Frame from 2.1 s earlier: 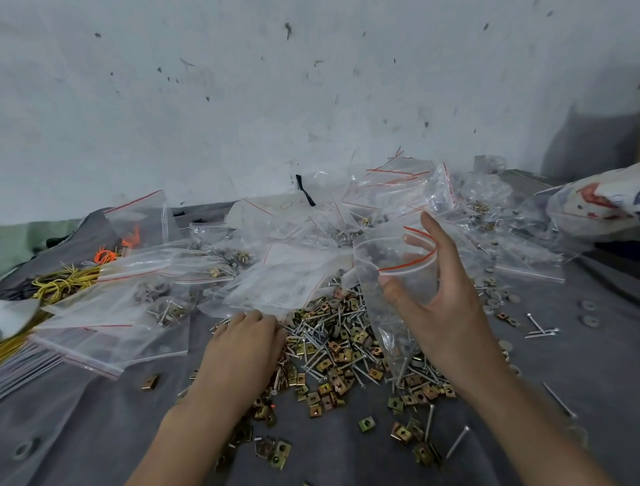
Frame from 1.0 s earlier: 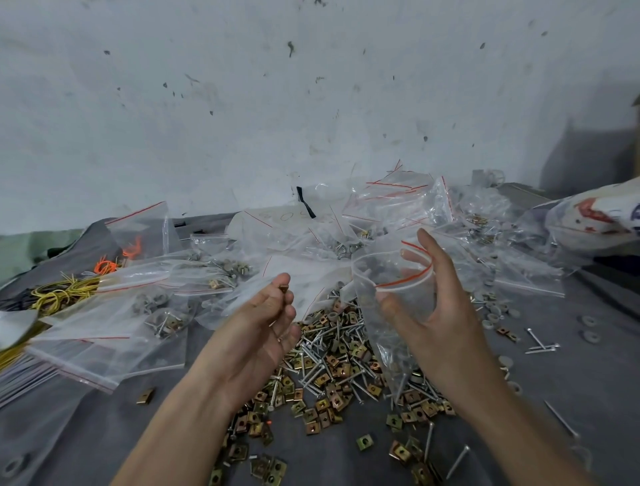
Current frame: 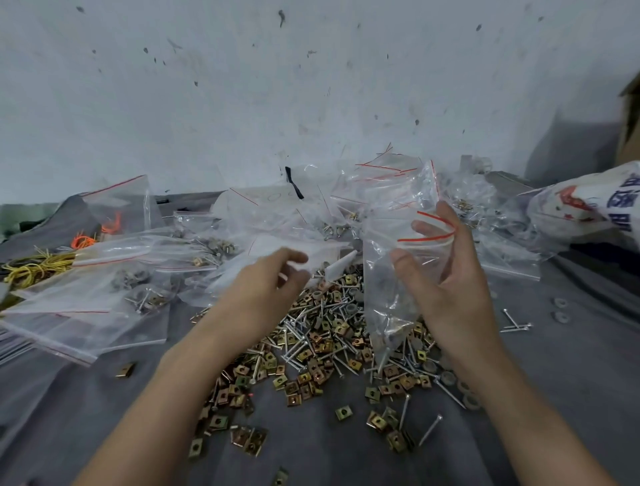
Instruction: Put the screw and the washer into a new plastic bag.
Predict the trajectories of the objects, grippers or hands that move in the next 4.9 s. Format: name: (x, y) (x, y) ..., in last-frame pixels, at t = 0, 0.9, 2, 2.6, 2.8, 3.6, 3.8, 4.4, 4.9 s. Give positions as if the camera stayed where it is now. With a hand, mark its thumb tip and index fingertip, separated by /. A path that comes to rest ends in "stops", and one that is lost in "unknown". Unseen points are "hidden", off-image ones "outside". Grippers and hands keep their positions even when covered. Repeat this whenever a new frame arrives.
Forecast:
clear zip bag with red seal: (400, 278) (369, 288) (405, 273) (373, 288) (365, 289) stops
left hand: (310, 267)/(313, 256) (270, 333)/(273, 325) (275, 325)/(279, 316) (265, 317)/(273, 314) (254, 319)/(262, 310) (281, 359)/(284, 347) (281, 343)/(276, 350) (272, 305)/(283, 309) (288, 302)/(292, 300)
right hand: (396, 253)/(436, 201) (355, 277)/(386, 213) (407, 239)/(428, 202) (362, 272)/(391, 207) (351, 275)/(380, 212) stops

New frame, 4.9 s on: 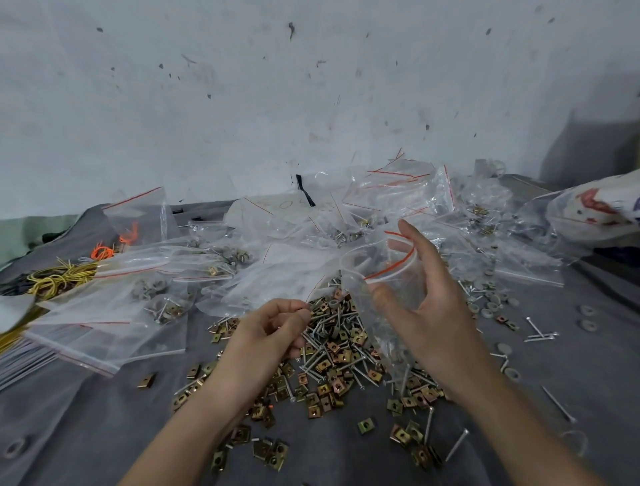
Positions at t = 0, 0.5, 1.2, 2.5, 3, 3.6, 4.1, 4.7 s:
clear zip bag with red seal: (385, 299) (384, 301) (369, 316) (377, 329) (387, 325) (401, 319) (428, 300) (360, 301)
brass square clip washer: hidden hidden (319, 295) hidden (376, 250) hidden hidden hidden
left hand: (306, 312)/(311, 310) (297, 312)/(319, 308) (328, 298)/(330, 287) (280, 273)/(289, 259) (373, 251)/(388, 233) (398, 277)/(395, 274) (434, 267)/(419, 267) (309, 361)/(315, 352)
right hand: (372, 286)/(399, 223) (371, 285)/(400, 220) (347, 311)/(352, 305) (376, 277)/(366, 280) (384, 282)/(376, 286) (411, 267)/(401, 251) (386, 292)/(436, 210) (340, 330)/(370, 243)

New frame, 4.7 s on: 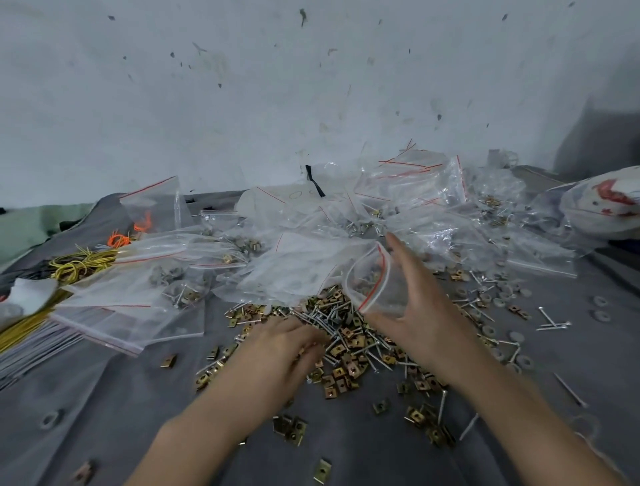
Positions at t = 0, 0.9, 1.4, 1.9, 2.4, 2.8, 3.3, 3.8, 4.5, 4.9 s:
clear zip bag with red seal: (376, 288) (389, 280) (391, 280) (391, 279) (392, 279) (392, 276) (392, 276) (392, 278) (407, 274) (406, 272)
brass square clip washer: hidden hidden hidden hidden (321, 271) (316, 264) (305, 274) (335, 245) hidden hidden
left hand: (325, 344)/(331, 336) (330, 333)/(333, 332) (357, 325)/(351, 312) (325, 288)/(338, 287) (320, 275)/(329, 265) (313, 266)/(321, 259) (312, 277)/(322, 258) (331, 246)/(339, 235) (352, 221)/(368, 212) (328, 350)/(341, 348)
right hand: (356, 315)/(387, 231) (373, 303)/(402, 222) (374, 302)/(404, 220) (373, 304)/(400, 219) (376, 305)/(406, 221) (375, 305)/(404, 221) (374, 308)/(403, 224) (378, 306)/(402, 222) (387, 291)/(422, 214) (385, 294)/(421, 216)

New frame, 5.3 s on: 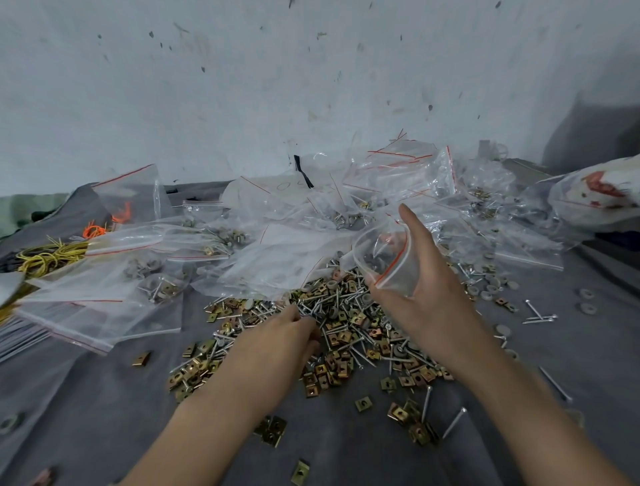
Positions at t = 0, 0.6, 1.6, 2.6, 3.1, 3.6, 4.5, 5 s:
clear zip bag with red seal: (386, 266) (405, 266) (439, 263) (408, 271) (435, 257) (418, 263) (406, 267) (404, 268)
brass square clip washer: hidden (311, 273) (332, 270) hidden hidden hidden hidden hidden
silver screw: hidden hidden hidden hidden hidden hidden (300, 278) (278, 275)
left hand: (322, 333)/(326, 322) (314, 273)/(326, 275) (337, 283)/(340, 256) (365, 185)/(368, 170) (317, 347)/(336, 324) (326, 336)/(326, 328) (293, 290)/(299, 278) (290, 276)/(286, 256)
right hand: (367, 287)/(400, 203) (384, 268)/(423, 195) (426, 231)/(452, 187) (386, 260)/(425, 190) (418, 251)/(459, 180) (396, 267)/(437, 193) (384, 273)/(424, 198) (382, 278)/(420, 199)

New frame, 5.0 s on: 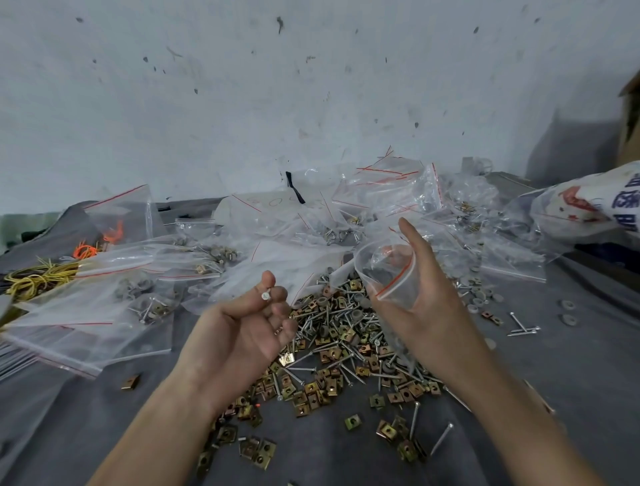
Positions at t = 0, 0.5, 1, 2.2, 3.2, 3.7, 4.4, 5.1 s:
silver screw: hidden hidden hidden (294, 291) (302, 275) (278, 268) (359, 239) hidden
left hand: (279, 295)/(274, 276) (292, 238)/(301, 224) (327, 247)/(337, 236) (299, 298)/(309, 306) (297, 278)/(300, 264) (297, 278)/(292, 260) (340, 234)/(353, 227) (300, 353)/(311, 348)

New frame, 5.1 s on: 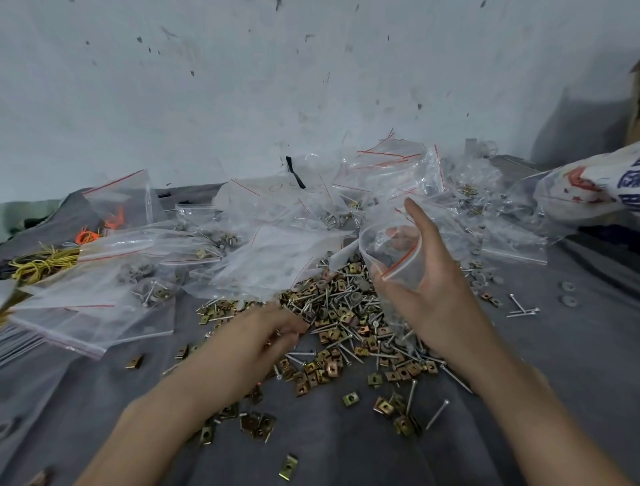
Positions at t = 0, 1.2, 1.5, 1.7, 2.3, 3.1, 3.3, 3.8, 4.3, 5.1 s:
clear zip bag with red seal: (391, 268) (386, 269) (386, 268) (386, 268) (387, 268) (418, 266) (425, 269) (423, 272) (426, 269) (408, 271)
silver screw: hidden hidden (295, 278) (302, 268) (305, 262) hidden hidden hidden hidden hidden
left hand: (299, 334)/(310, 329) (306, 338)/(300, 341) (297, 287)/(304, 298) (299, 281)/(309, 277) (304, 258)/(312, 243) (321, 268)/(331, 262) (322, 347)/(326, 333) (322, 366)/(331, 344) (287, 321)/(301, 302) (386, 205)/(399, 180)
right hand: (373, 278)/(405, 200) (366, 278)/(399, 202) (367, 278)/(400, 201) (368, 280)/(400, 201) (368, 280)/(401, 202) (404, 241)/(428, 191) (418, 231)/(418, 205) (421, 227)/(417, 212) (418, 225)/(420, 203) (376, 249)/(411, 194)

